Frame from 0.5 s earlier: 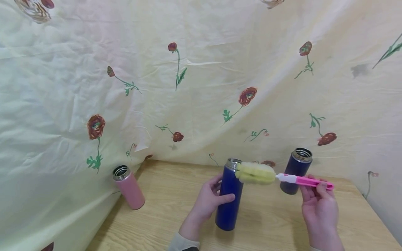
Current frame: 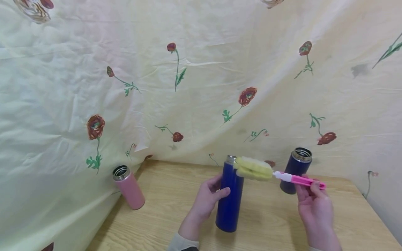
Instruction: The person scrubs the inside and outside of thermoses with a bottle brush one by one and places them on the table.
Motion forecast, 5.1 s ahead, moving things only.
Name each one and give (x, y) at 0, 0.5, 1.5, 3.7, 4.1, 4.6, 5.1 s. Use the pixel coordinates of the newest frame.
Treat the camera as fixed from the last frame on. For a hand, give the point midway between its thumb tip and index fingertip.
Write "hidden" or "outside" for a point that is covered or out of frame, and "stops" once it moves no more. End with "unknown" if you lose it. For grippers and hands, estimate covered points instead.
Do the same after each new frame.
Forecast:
pink-handled sponge bottle brush: (276, 186) (269, 194) (276, 183) (263, 210) (256, 211) stops
tall glossy blue thermos: (230, 194) (224, 188) (228, 193) (218, 171) stops
left hand: (236, 181) (229, 175) (234, 180) (220, 160) stops

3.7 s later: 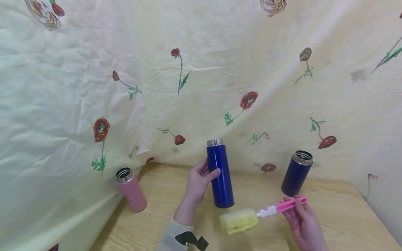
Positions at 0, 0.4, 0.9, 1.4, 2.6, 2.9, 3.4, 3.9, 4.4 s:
pink-handled sponge bottle brush: (265, 213) (257, 213) (256, 210) (258, 212) (256, 210) (256, 210) (266, 208) (272, 211) (272, 210)
tall glossy blue thermos: (220, 174) (222, 174) (222, 174) (221, 174) (218, 172) (219, 173) (213, 175) (179, 173) (166, 172)
left hand: (222, 162) (225, 162) (225, 162) (223, 163) (218, 160) (219, 160) (213, 163) (182, 169) (169, 169)
right hand: (302, 200) (295, 205) (294, 205) (295, 204) (294, 204) (294, 204) (304, 202) (311, 205) (311, 204)

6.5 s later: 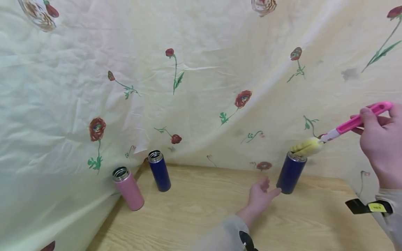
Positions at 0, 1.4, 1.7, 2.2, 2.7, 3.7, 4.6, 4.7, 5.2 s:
pink-handled sponge bottle brush: (336, 132) (323, 133) (324, 134) (323, 134) (322, 135) (298, 151) (287, 165) (280, 170) (254, 183)
dark navy thermos: (291, 172) (291, 172) (291, 172) (290, 170) (289, 170) (288, 168) (273, 175) (267, 177) (238, 187)
left hand: (281, 184) (296, 162) (296, 163) (297, 165) (296, 165) (295, 164) (280, 173) (273, 176) (244, 186)
right hand: (370, 109) (346, 111) (348, 112) (348, 113) (350, 113) (312, 131) (305, 152) (300, 156) (278, 172)

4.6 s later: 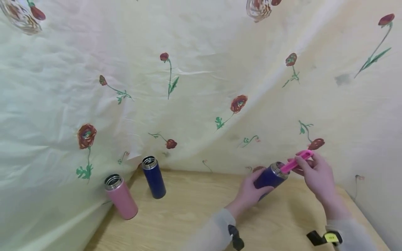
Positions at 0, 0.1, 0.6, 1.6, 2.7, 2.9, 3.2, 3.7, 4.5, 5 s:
pink-handled sponge bottle brush: (283, 170) (276, 175) (251, 189) (259, 187) (259, 194) (237, 197) (231, 191) (252, 188) (273, 189) (259, 186)
dark navy thermos: (269, 181) (263, 182) (235, 194) (222, 193) (217, 195) (222, 199) (217, 192) stops
left hand: (276, 178) (269, 180) (240, 192) (227, 194) (223, 195) (228, 199) (225, 193) stops
right hand: (301, 157) (296, 161) (274, 178) (291, 178) (290, 194) (261, 194) (253, 186) (283, 182) (313, 180) (291, 176)

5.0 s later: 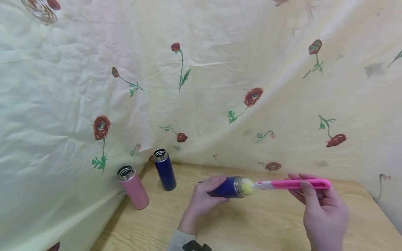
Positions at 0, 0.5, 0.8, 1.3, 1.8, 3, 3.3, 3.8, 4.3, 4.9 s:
pink-handled sponge bottle brush: (273, 185) (267, 185) (253, 192) (248, 189) (254, 190) (284, 188) (293, 190) (284, 196) (276, 195) (251, 190)
dark navy thermos: (226, 188) (227, 188) (232, 196) (233, 192) (234, 193) (224, 189) (228, 188) (230, 203) (229, 200) (234, 195)
left hand: (234, 189) (233, 189) (238, 196) (240, 192) (241, 193) (233, 191) (235, 191) (238, 202) (236, 200) (239, 195)
right hand: (309, 176) (301, 182) (284, 187) (269, 179) (281, 178) (330, 180) (338, 183) (323, 190) (314, 195) (279, 178)

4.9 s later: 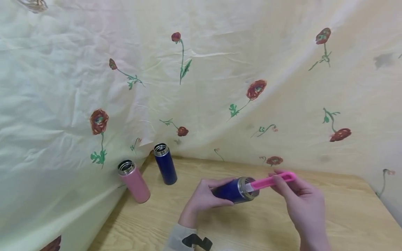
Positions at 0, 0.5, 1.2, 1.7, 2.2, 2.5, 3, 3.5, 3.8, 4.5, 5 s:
pink-handled sponge bottle brush: (252, 186) (249, 185) (291, 185) (306, 187) (306, 184) (306, 181) (297, 184) (300, 181) (304, 179) (307, 179) (305, 184)
dark navy thermos: (235, 191) (233, 187) (234, 192) (230, 190) (223, 184) (226, 187) (226, 190) (229, 190) (230, 190) (226, 181) (223, 178)
left hand: (240, 191) (241, 188) (241, 193) (238, 192) (231, 185) (233, 188) (234, 190) (235, 191) (236, 191) (232, 184) (229, 179)
right hand: (282, 174) (273, 175) (329, 173) (356, 178) unknown

